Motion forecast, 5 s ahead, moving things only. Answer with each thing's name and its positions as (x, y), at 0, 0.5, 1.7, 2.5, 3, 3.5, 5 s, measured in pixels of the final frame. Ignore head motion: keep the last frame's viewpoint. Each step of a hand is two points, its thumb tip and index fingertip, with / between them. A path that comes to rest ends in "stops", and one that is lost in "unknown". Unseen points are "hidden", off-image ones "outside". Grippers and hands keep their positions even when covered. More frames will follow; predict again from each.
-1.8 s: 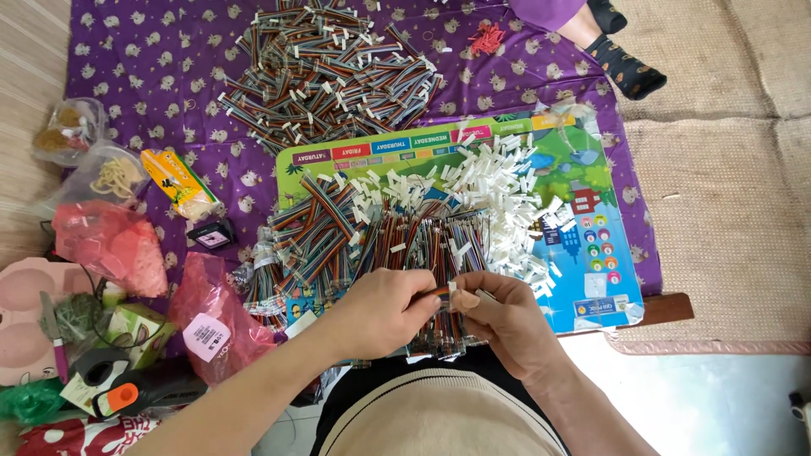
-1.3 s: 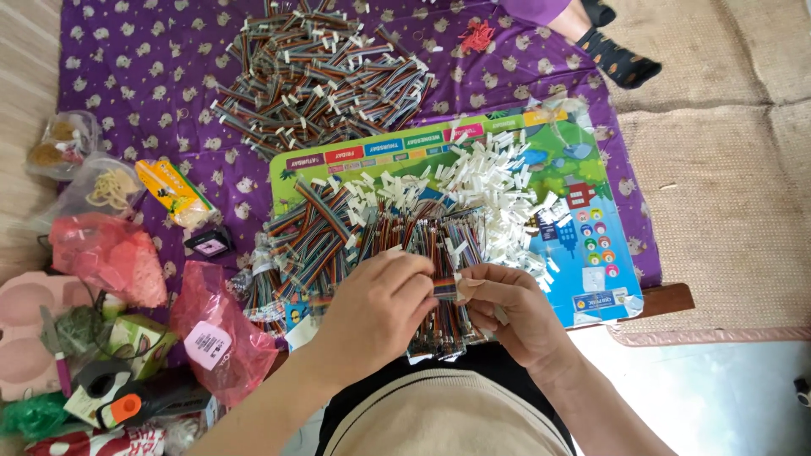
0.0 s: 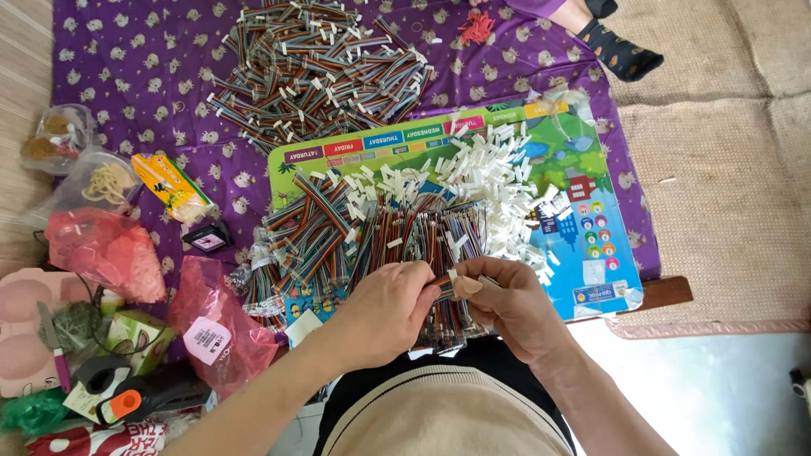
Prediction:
rainbow ribbon cable: (412, 293) (312, 209) hidden hidden hidden hidden hidden
rainbow ribbon cable: hidden hidden (493, 246) (436, 271) (433, 284) (420, 324) (414, 280)
left hand: (436, 285)/(425, 300) (356, 216)/(356, 214) (478, 305)/(501, 291) (443, 250)/(458, 261) (415, 219)/(434, 217) (463, 282)/(466, 290) (431, 258)/(441, 260)
right hand: (459, 287)/(450, 280) (446, 301)/(450, 314) (483, 314)/(469, 316) (463, 330)/(497, 348) (454, 345)/(474, 363) (451, 251)/(437, 255) (476, 242)/(450, 229)

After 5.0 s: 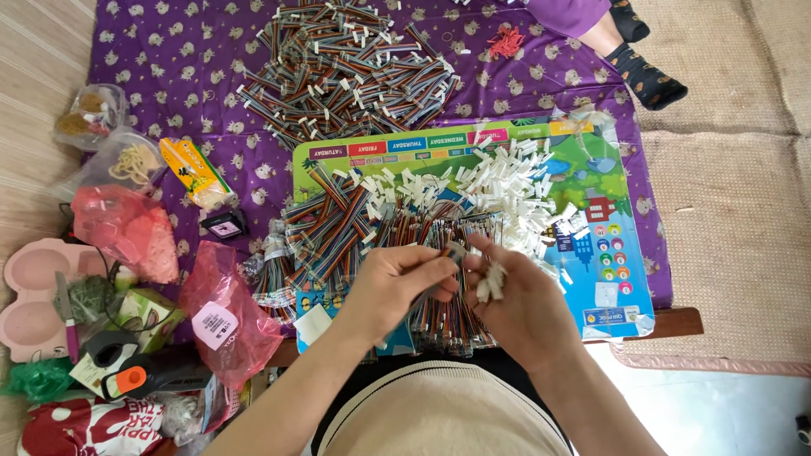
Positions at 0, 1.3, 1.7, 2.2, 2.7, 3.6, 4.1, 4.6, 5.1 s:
rainbow ribbon cable: (431, 286) (398, 327) (395, 323) (397, 320) (400, 320) (401, 312) (408, 289) (400, 284) (348, 206)
small white plastic connector: (474, 255) (476, 311) (475, 311) (473, 306) (469, 302) (462, 305) (462, 287) (448, 282) hidden
left hand: (451, 266)/(460, 268) (456, 322)/(451, 337) (457, 322)/(446, 335) (452, 318)/(459, 329) (451, 312)/(452, 326) (445, 307)/(425, 329) (446, 292)/(430, 322) (440, 289)/(436, 311) (418, 229)/(424, 211)
right hand: (495, 254)/(469, 239) (489, 312)/(472, 296) (491, 312)/(475, 294) (486, 310)/(470, 295) (477, 305)/(468, 299) (463, 308)/(464, 308) (464, 297)/(460, 290) (453, 284)/(447, 286) (468, 334)/(481, 338)

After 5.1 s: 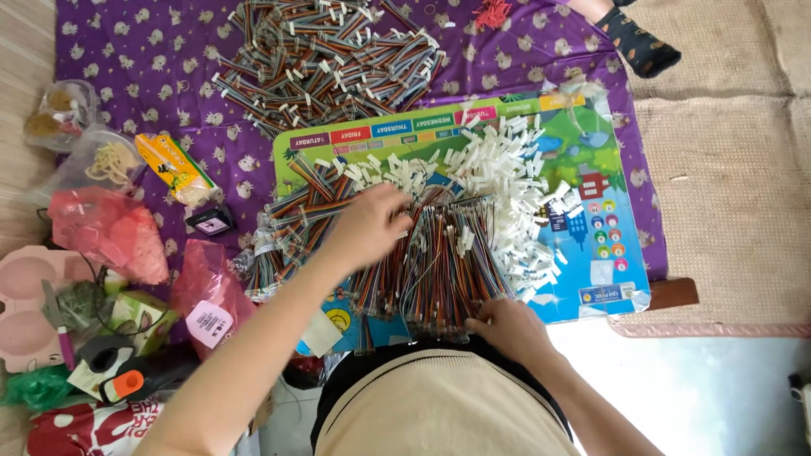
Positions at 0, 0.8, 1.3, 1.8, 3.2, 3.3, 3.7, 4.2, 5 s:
rainbow ribbon cable: hidden (481, 221) (453, 235) (443, 294) (402, 298) (401, 303) (400, 308) (396, 301) (395, 298)
small white plastic connector: hidden hidden hidden hidden (472, 270) (469, 282) stops
left hand: (407, 220)/(413, 200) (488, 267)/(473, 280) (462, 201)/(474, 215) (484, 253)/(482, 265) (453, 274)/(459, 281) (458, 285)/(463, 294) (465, 300)/(466, 308) (457, 295)/(453, 307) (459, 295)/(450, 311)
right hand: (464, 322)/(477, 326) (486, 297)/(508, 317) (468, 303)/(489, 334) (489, 219)/(470, 244) (477, 287)/(461, 268) (473, 295)/(449, 291) (471, 289)/(458, 275) (486, 290)/(473, 274) (487, 289)/(476, 278)

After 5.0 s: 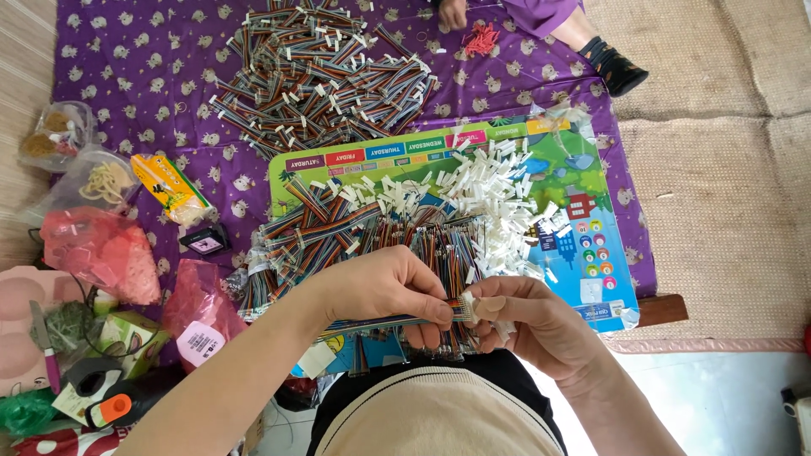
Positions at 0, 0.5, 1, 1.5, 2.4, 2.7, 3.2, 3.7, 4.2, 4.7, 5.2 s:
rainbow ribbon cable: (390, 320) (390, 318) (389, 319) (375, 327) (352, 334) (423, 303) (422, 312) (419, 313) (418, 313) (427, 309) (424, 301)
small white plastic connector: (468, 307) (465, 306) (464, 298) (430, 299) (400, 303) (485, 284) (476, 293) (477, 294) (476, 293) (478, 295) (472, 289)
left hand: (454, 318)/(445, 333) (449, 318)/(439, 331) (451, 314)/(438, 327) (425, 317)/(401, 333) (393, 309)/(398, 330) (463, 282)/(464, 311) (466, 283)/(466, 304) (465, 283)/(457, 303) (471, 293)/(467, 302) (459, 302)/(438, 327) (464, 294)/(438, 312)
right hand: (481, 310)/(470, 299) (475, 311)/(468, 298) (468, 307)/(466, 302) (431, 311)/(431, 306) (404, 307)/(403, 309) (489, 295)/(483, 288) (480, 299)/(473, 294) (481, 297)/(468, 287) (479, 294)/(472, 289) (477, 298)/(477, 304) (475, 298)/(473, 297)

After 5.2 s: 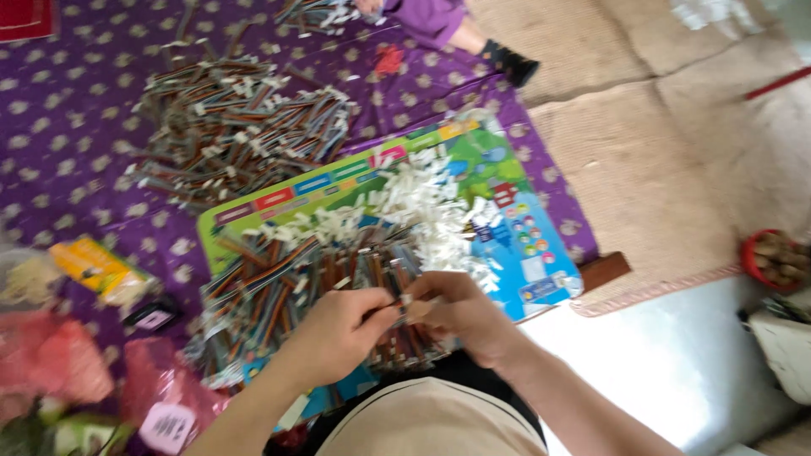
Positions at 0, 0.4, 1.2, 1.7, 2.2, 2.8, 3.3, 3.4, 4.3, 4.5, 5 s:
rainbow ribbon cable: hidden hidden hidden hidden hidden hidden (413, 278) (415, 276) (417, 279) (445, 271) (380, 275)
small white plastic connector: (405, 303) (404, 301) (405, 310) (393, 304) (390, 296) hidden hidden hidden hidden hidden hidden
left hand: (397, 310)/(375, 334) (394, 315)/(377, 334) (376, 312)/(379, 331) (375, 307)/(378, 325) (377, 316)/(377, 330) (362, 288)/(367, 284) (419, 307)/(411, 335) (418, 312)/(430, 322) (408, 291)/(440, 303) (383, 281)/(414, 266) (403, 296)/(400, 314)
right hand: (409, 311)/(409, 311) (408, 307)/(407, 305) (414, 318)/(408, 314) (398, 314)/(393, 310) (405, 300)/(394, 298) (436, 359)/(445, 367) (447, 307)/(460, 322) (449, 300)/(475, 317) (440, 293)/(465, 315) (482, 305)/(489, 324) (429, 297)/(421, 326)

